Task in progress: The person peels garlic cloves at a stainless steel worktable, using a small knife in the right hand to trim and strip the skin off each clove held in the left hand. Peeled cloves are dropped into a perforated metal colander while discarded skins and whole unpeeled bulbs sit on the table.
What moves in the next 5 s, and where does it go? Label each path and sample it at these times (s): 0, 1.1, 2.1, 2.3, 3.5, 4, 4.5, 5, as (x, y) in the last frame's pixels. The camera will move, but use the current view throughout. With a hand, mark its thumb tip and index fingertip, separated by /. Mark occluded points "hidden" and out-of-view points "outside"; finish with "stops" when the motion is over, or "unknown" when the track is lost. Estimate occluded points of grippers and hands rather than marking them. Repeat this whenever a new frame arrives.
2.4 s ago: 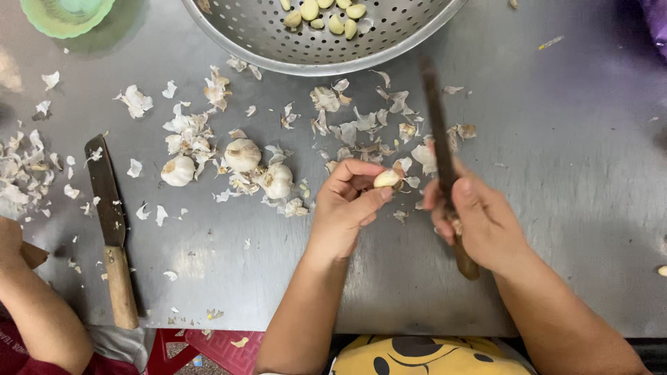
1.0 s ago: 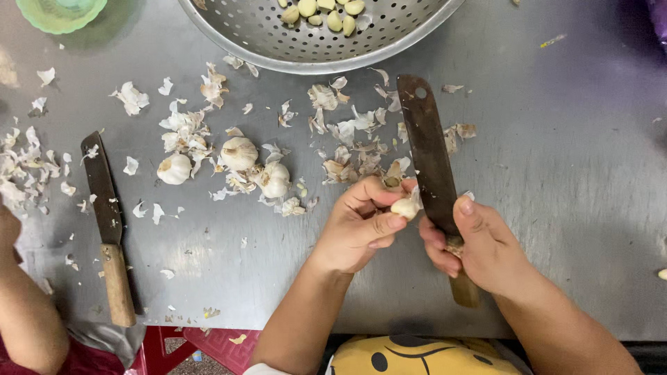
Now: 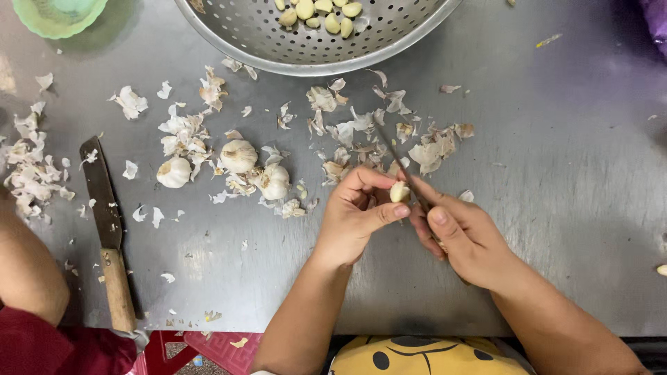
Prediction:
dark knife with a hole in the blade: (419, 198) (409, 193) (424, 181) (415, 194) (451, 177) (426, 195) (428, 191) (441, 189)
plump garlic clove: (399, 192) (393, 186) (387, 175) (389, 174) (385, 190) (394, 191) (396, 192) (392, 187)
left hand: (401, 207)/(392, 186) (399, 201)/(387, 179) (373, 177)/(382, 162) (377, 176)/(385, 163) (375, 192)/(388, 163) (381, 192)/(392, 182) (378, 193)/(392, 184) (373, 186)/(389, 175)
right hand: (436, 213)/(405, 176) (425, 215)/(402, 177) (436, 197)/(415, 162) (429, 211)/(420, 156) (461, 183)/(438, 147) (437, 205)/(406, 173) (443, 203)/(407, 171) (450, 207)/(426, 159)

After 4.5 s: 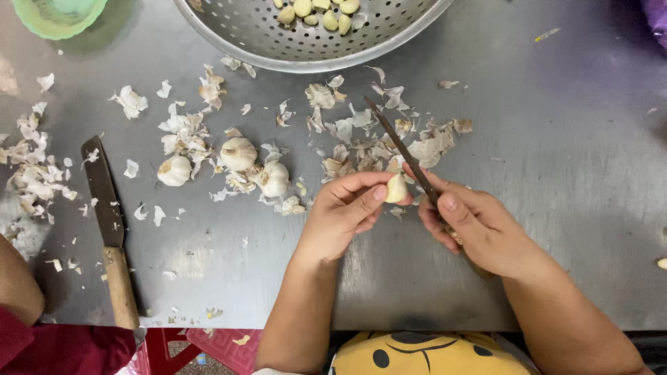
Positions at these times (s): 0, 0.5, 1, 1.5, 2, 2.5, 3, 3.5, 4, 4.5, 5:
dark knife with a hole in the blade: (427, 187) (440, 185) (405, 200) (427, 192) (432, 176) (405, 192) (414, 192) (440, 175) (437, 177) (434, 180) (436, 183)
plump garlic clove: (396, 189) (391, 183) (395, 180) (392, 182) (392, 180) (394, 167) (395, 178) (394, 187) hidden hidden hidden
left hand: (378, 190)/(392, 180) (373, 183)/(388, 171) (381, 188)/(388, 170) (381, 185)/(389, 171) (382, 187)/(384, 176) (383, 187)/(381, 179) (383, 190)/(383, 178) (378, 189)/(383, 182) (330, 82)/(277, 36) (398, 177)/(399, 151) (394, 188)/(397, 168)
right hand: (442, 199)/(407, 168) (450, 203)/(426, 155) (418, 217)/(405, 167) (442, 198)/(407, 173) (445, 188)/(423, 154) (421, 210)/(405, 171) (430, 211)/(409, 170) (457, 183)/(425, 158) (447, 182)/(439, 134) (451, 191)/(424, 154) (458, 185)/(419, 208)

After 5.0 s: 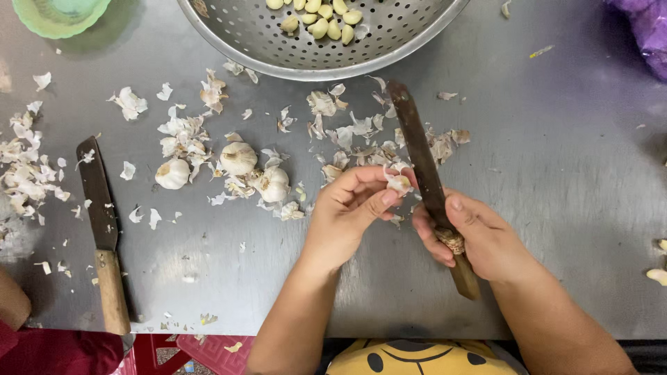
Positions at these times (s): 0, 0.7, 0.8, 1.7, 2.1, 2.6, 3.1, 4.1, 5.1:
dark knife with a hole in the blade: (432, 192) (425, 194) (420, 200) (404, 197) (444, 185) (403, 199) (449, 172) (421, 188) (412, 194)
slender garlic clove: (399, 182) (396, 181) (396, 181) (392, 187) (389, 190) (378, 183) (367, 176) (382, 184) (397, 187)
left hand: (392, 195)/(395, 176) (390, 192)/(398, 168) (396, 196)/(398, 166) (393, 199)/(395, 181) (392, 199)/(387, 178) (390, 198)/(391, 183) (372, 191)/(364, 168) (393, 197)/(389, 163) (396, 201)/(394, 185)
right hand: (454, 194)/(415, 216) (448, 213)/(414, 181) (439, 219)/(413, 179) (422, 226)/(410, 178) (457, 208)/(434, 162) (416, 226)/(406, 179) (470, 184)/(432, 162) (443, 208)/(409, 175) (430, 218)/(403, 177)

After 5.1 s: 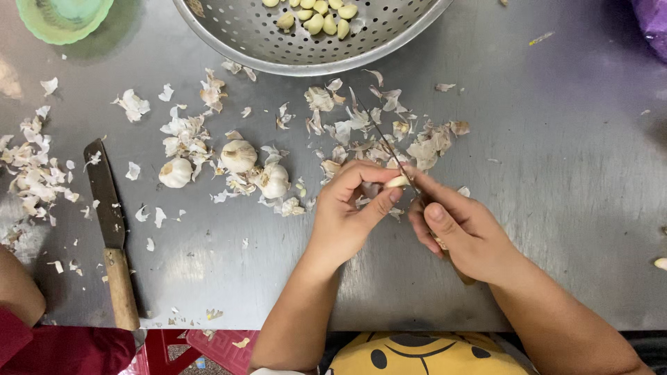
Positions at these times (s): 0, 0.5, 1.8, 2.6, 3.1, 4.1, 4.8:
dark knife with a hole in the blade: (413, 187) (418, 180) (403, 190) (403, 190) (440, 172) (425, 189) (424, 188)
slender garlic clove: (397, 181) (389, 187) (394, 188) (382, 179) (391, 192) (398, 184) (395, 180)
left hand: (396, 195)/(394, 179) (384, 196)/(388, 169) (391, 199)/(391, 171) (379, 183)/(383, 169) (380, 197)/(394, 172) (393, 195)/(399, 173) (391, 194)/(393, 169)
right hand: (431, 211)/(404, 171) (438, 190)/(408, 167) (422, 211)/(404, 169) (424, 216)/(403, 172) (458, 190)/(418, 173) (436, 191)/(406, 203) (436, 201)/(414, 162)

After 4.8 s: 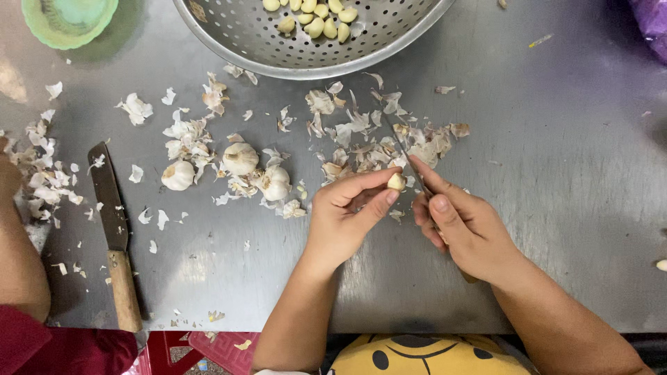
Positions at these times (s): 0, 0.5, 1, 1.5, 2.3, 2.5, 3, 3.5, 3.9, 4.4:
dark knife with a hole in the blade: (425, 190) (434, 188) (434, 181) (440, 176) (431, 179) (436, 176) (437, 176) (455, 158) (438, 174) (471, 168)
slender garlic clove: (396, 182) (390, 180) (366, 173) hidden hidden hidden hidden hidden hidden hidden
white garlic bulb: (274, 183) (274, 183) (274, 183) (274, 183) (410, 195) (413, 205) (406, 198) (351, 196) (306, 195) (306, 195)
broken-off garlic segment: hidden hidden hidden hidden hidden hidden hidden (423, 200) (414, 214) (435, 228)
left hand: (392, 196)/(393, 171) (386, 194)/(390, 169) (367, 185)/(364, 165) (281, 159)/(271, 135) (399, 209)/(403, 171) (399, 209)/(406, 186) (368, 182)/(397, 173) (345, 179)/(336, 162) (406, 200)/(395, 199) (316, 166)/(332, 176)
right hand: (437, 203)/(415, 164) (445, 199)/(424, 159) (447, 193)/(428, 153) (454, 176)/(434, 139) (408, 214)/(410, 184) (415, 220)/(413, 189) (414, 211)/(414, 189) (432, 193)/(417, 181) (423, 198)/(412, 192) (443, 203)/(415, 210)

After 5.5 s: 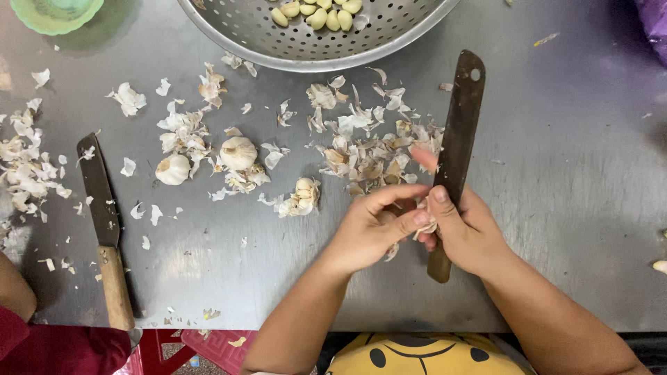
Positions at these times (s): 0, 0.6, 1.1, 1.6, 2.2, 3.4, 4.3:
dark knife with a hole in the blade: (452, 167) (398, 196) (415, 193) (419, 185) (394, 204) (431, 177) (420, 194)
broken-off garlic segment: (423, 219) (392, 184) (386, 190) (370, 182) (385, 184) (360, 173) (389, 189)
left hand: (419, 217)/(427, 194) (390, 193)/(384, 181) (392, 197)/(384, 176) (372, 188)/(381, 167) (380, 199)/(373, 174) (358, 183)/(353, 163) (385, 202)/(384, 181)
right hand: (436, 192)/(419, 159) (412, 220)/(397, 173) (435, 208)/(397, 182) (429, 205)/(415, 160) (401, 228)/(396, 175) (440, 191)/(427, 148) (436, 204)/(399, 180)

